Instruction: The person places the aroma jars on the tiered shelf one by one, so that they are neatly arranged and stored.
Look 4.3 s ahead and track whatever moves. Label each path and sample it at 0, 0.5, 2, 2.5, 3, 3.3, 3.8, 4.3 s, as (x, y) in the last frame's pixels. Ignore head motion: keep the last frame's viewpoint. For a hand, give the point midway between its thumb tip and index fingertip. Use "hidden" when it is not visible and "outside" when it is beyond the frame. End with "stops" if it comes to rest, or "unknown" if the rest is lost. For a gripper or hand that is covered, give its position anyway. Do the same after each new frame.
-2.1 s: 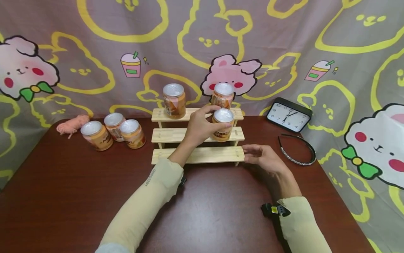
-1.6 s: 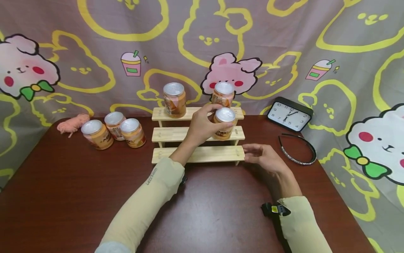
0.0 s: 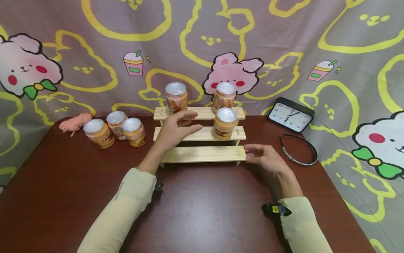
left hand: (198, 120) (170, 121) (132, 122) (135, 127) (135, 128) (135, 128) (133, 124) (135, 120)

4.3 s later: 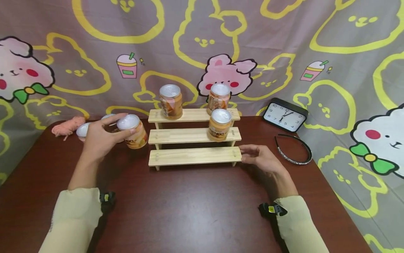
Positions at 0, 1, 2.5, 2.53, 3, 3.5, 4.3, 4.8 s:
orange aroma jar with silver lid: (133, 131) (149, 128) (169, 128) (169, 128) (172, 127) stops
left hand: (129, 122) (146, 118) (168, 119) (168, 119) (172, 119) (172, 119) (151, 119) (116, 122)

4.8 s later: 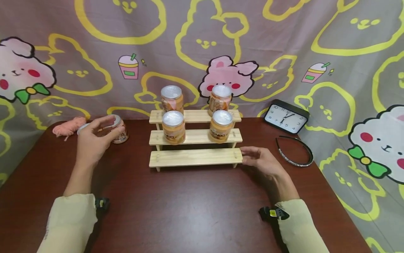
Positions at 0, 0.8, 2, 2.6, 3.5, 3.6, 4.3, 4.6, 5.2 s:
orange aroma jar with silver lid: (84, 131) (84, 131) (94, 137) (93, 138) (100, 139) (102, 139) (116, 142) (120, 142) (134, 147)
left hand: (118, 123) (89, 126) (91, 126) (91, 129) (96, 131) (96, 131) (109, 132) (114, 132) (129, 137)

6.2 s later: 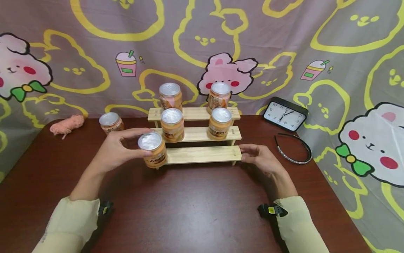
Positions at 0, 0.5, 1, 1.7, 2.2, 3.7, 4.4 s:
orange aroma jar with silver lid: (153, 150) (165, 151) (179, 153) (197, 150) (207, 149) (220, 149) (222, 150)
left hand: (152, 142) (163, 144) (178, 146) (199, 143) (210, 141) (225, 144) (225, 144)

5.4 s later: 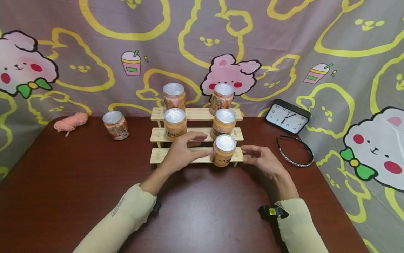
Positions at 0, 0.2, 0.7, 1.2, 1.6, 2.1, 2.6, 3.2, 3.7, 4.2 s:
left hand: (208, 145) (204, 146) (191, 146) (174, 141) (160, 134) (135, 126) (116, 118) (109, 116) (111, 117) (113, 117)

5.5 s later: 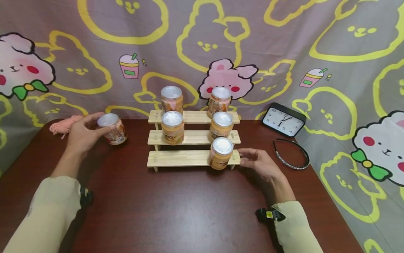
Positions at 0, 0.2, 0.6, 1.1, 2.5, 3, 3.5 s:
orange patterned aroma jar with silver lid: (113, 129) (113, 130) (117, 131) (119, 135) (145, 147) (156, 149) (163, 150)
left hand: (108, 119) (108, 120) (111, 121) (113, 126) (142, 139) (154, 141) (161, 144)

